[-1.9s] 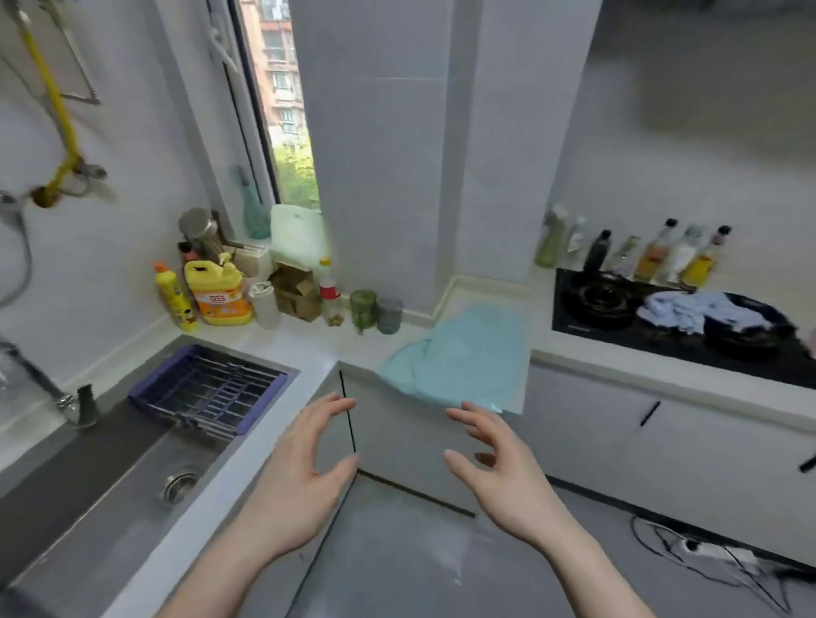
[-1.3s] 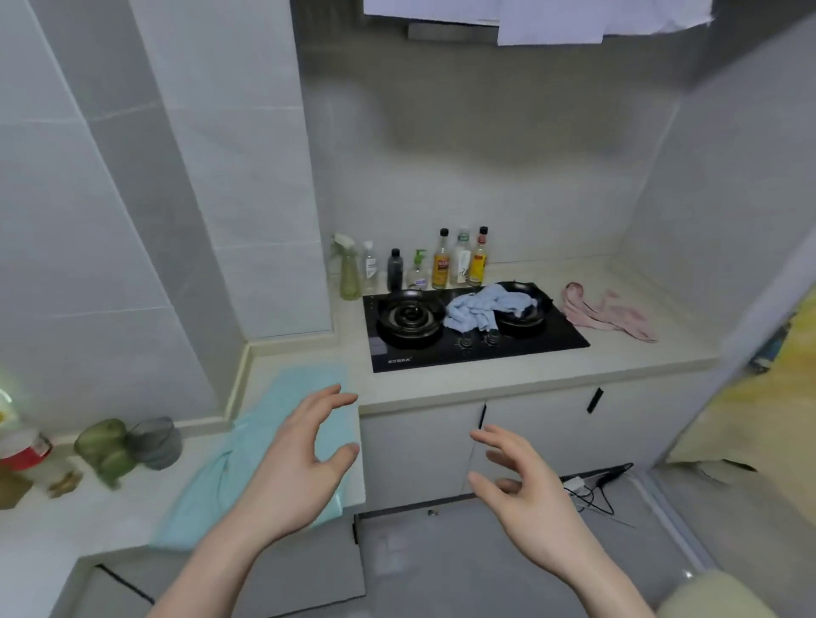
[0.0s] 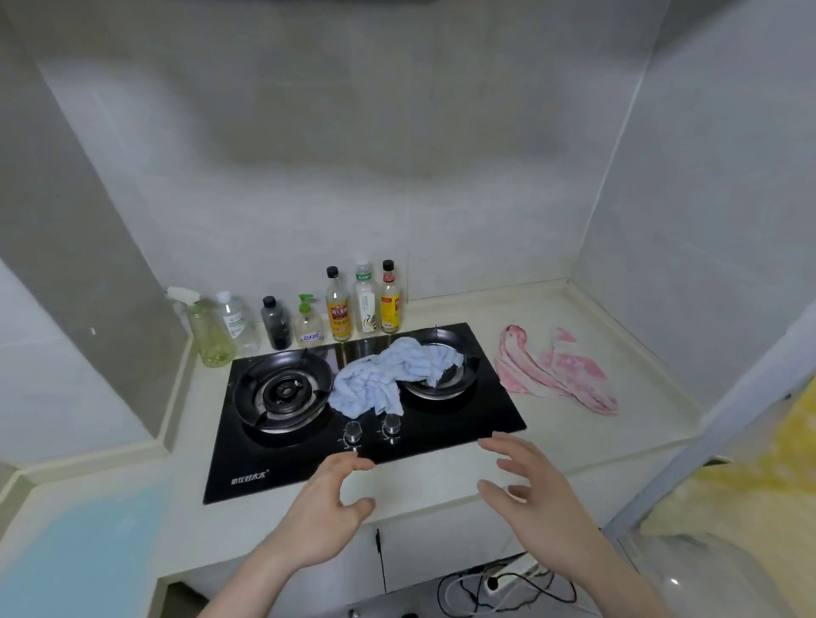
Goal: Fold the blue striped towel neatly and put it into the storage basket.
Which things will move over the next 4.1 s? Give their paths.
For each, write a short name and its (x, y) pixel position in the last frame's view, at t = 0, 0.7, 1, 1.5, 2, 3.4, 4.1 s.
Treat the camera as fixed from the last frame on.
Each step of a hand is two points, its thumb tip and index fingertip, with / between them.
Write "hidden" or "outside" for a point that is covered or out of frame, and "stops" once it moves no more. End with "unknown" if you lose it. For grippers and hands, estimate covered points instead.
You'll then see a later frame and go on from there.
blue striped towel: (389, 373) (389, 371) (400, 357) (468, 331) (530, 349) (519, 364) (518, 365)
left hand: (370, 502)/(376, 467) (392, 418)/(390, 412) (387, 373)/(395, 365) (468, 275)/(480, 267) (557, 277)/(566, 270) (515, 324)/(528, 291) (548, 277)/(558, 285)
right hand: (483, 481)/(479, 445) (503, 389)/(503, 362) (505, 372)/(502, 347) (537, 338)/(528, 315) (555, 330)/(544, 299) (559, 299)/(566, 301) (551, 317)/(564, 316)

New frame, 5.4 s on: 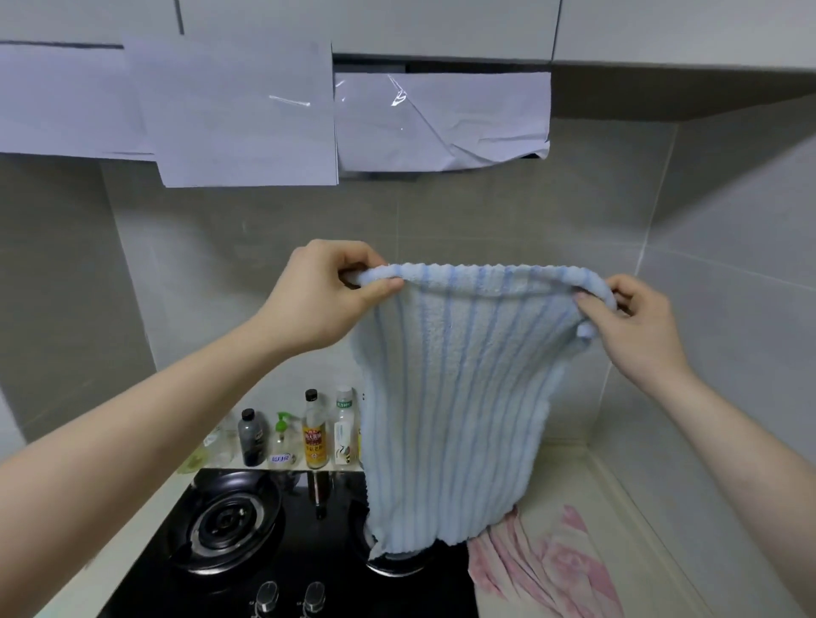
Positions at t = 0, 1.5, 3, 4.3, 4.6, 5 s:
blue striped towel: (462, 395) outside (434, 594) outside outside outside
left hand: (400, 278)/(387, 289) (388, 540)/(382, 543) (377, 538)/(376, 518) outside outside outside
right hand: (575, 297)/(585, 310) (517, 553)/(527, 557) (479, 544)/(478, 545) outside outside outside

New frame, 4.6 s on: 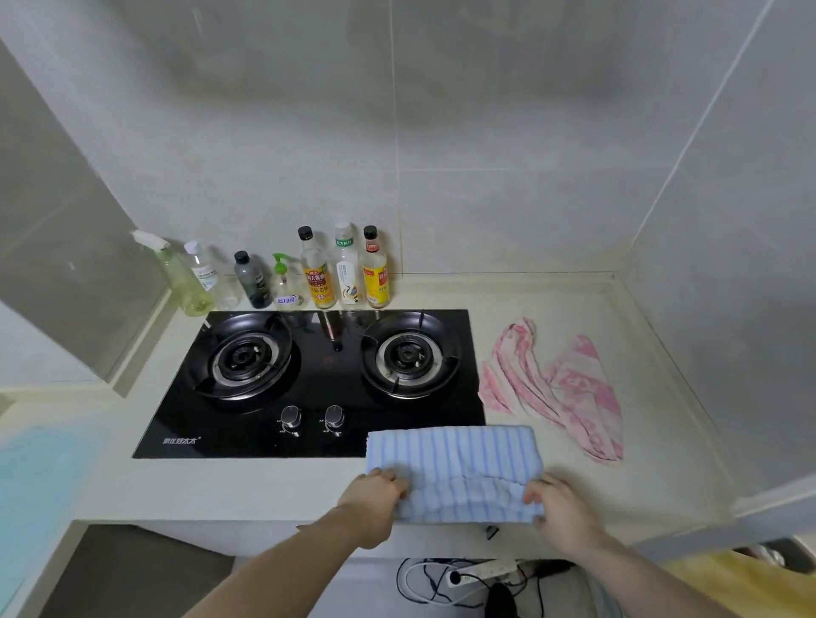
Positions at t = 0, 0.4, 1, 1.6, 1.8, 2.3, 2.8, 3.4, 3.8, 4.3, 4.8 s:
blue striped towel: (454, 473) (458, 470) (461, 473) (460, 480) (474, 475) (500, 472) (530, 450) (491, 468) (494, 475) (501, 477) (504, 471)
left hand: (381, 511)/(401, 493) (439, 516)/(448, 481) (481, 523)/(472, 521) (493, 518)/(491, 478) (498, 507)/(486, 469) (530, 499)/(522, 456) (482, 500)/(480, 465) (435, 483)/(442, 466) (468, 437)/(434, 418) (475, 451)/(467, 455) (483, 444)/(473, 432)
right hand: (544, 521)/(527, 508) (536, 539)/(521, 514) (534, 508)/(526, 498) (514, 474)/(521, 467) (532, 454)/(532, 447) (548, 445)/(558, 444) (572, 414)/(571, 410) (484, 477)/(471, 453) (519, 498)/(497, 477) (521, 447)/(520, 420) (516, 433)/(512, 418)

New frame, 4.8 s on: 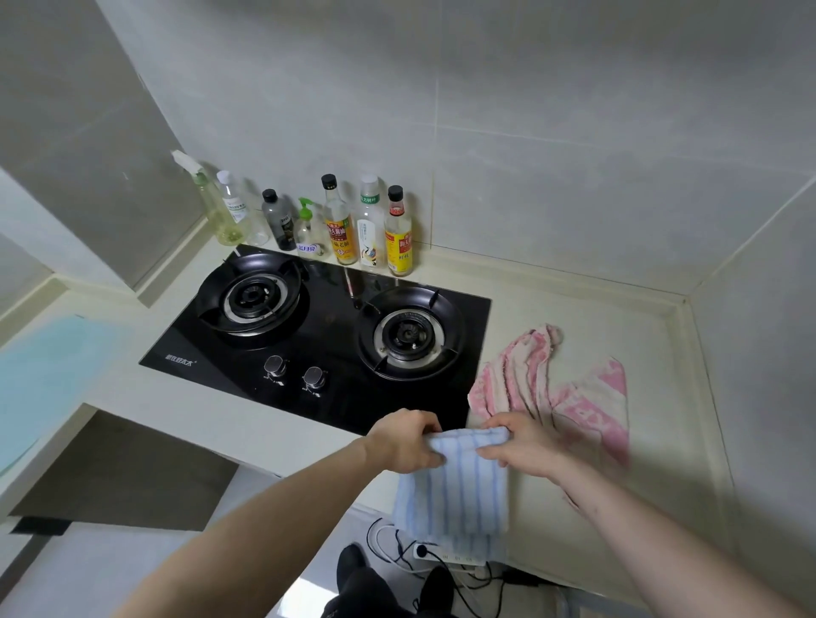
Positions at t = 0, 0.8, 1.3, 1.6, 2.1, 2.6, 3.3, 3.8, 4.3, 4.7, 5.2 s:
blue striped towel: (454, 491) (463, 480) (456, 481) (458, 480) (460, 484) (460, 489) (347, 466) (107, 507) outside outside outside
left hand: (440, 455)/(437, 438) (421, 470)/(439, 454) (419, 489)/(429, 473) (432, 469)/(420, 468) (426, 480)/(412, 475) (422, 494)/(416, 484) (303, 484)/(283, 476) (29, 536)/outside outside outside outside
right hand: (482, 455)/(484, 437) (500, 485)/(500, 479) (477, 509)/(474, 510) (481, 506)/(500, 464) (482, 513)/(499, 485) (481, 511)/(497, 487) (382, 468)/(379, 439) (145, 503)/(149, 475) outside outside outside

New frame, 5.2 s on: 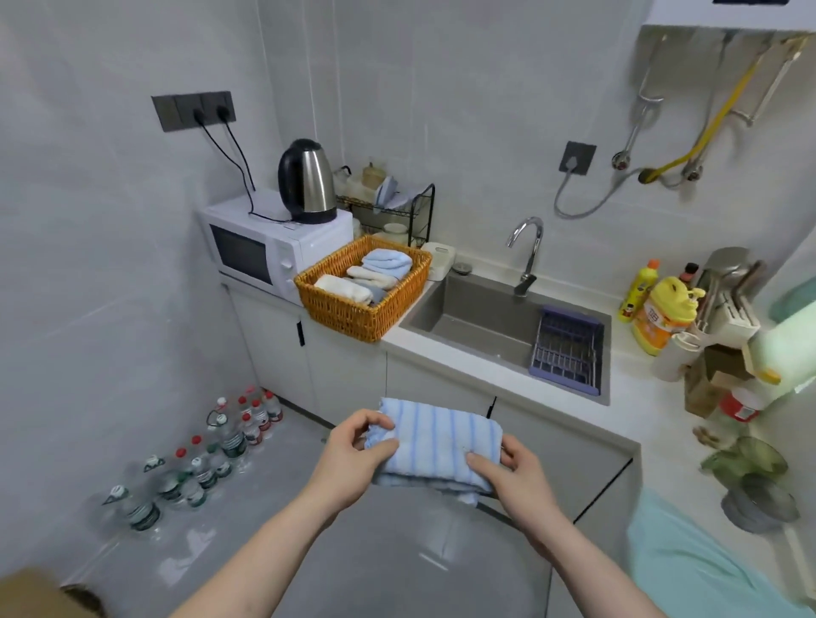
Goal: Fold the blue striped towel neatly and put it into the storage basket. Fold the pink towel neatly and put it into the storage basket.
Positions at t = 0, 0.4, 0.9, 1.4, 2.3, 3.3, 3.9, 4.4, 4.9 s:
blue striped towel: (435, 445) (363, 368) (342, 299) (353, 263) (364, 280) stops
left hand: (395, 441)/(393, 432) (325, 356)/(322, 351) (315, 283)/(312, 278) (332, 245)/(329, 240) (341, 262)/(346, 257) (346, 281)/(355, 270) (347, 271)/(356, 259) (382, 253)/(395, 241) (442, 330)/(470, 312)
right hand: (468, 459)/(472, 437) (381, 369)/(389, 358) (361, 293)/(364, 286) (366, 253)/(372, 251) (369, 272)/(375, 272) (351, 280)/(370, 272) (351, 272)/(370, 263) (385, 277)/(409, 267) (441, 366)/(483, 363)

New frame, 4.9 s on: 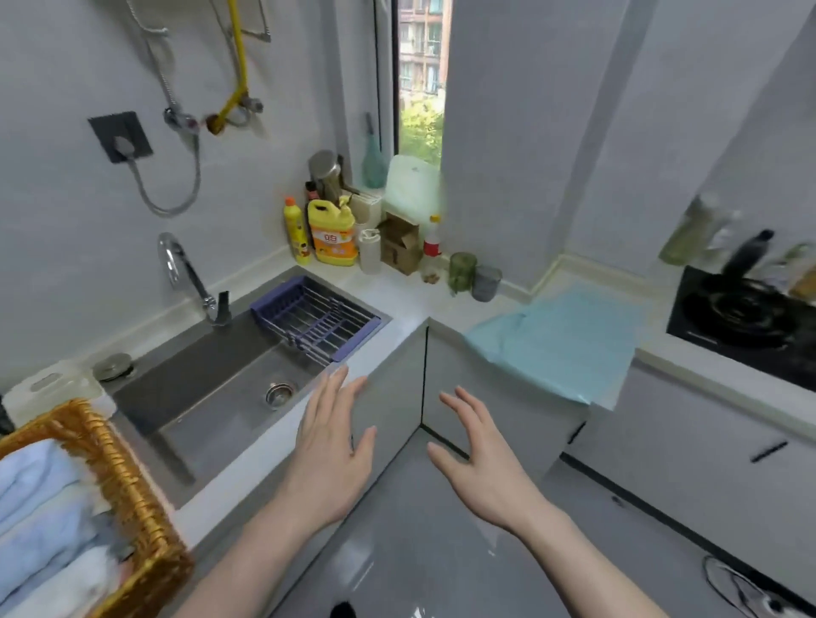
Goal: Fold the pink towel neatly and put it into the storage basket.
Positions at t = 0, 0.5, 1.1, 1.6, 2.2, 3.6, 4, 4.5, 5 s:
left hand: (370, 423)/(366, 374) (596, 384)/(606, 342) (799, 394)/outside outside outside outside outside outside outside
right hand: (431, 443)/(441, 390) (673, 421)/(697, 385) outside outside outside outside outside outside outside

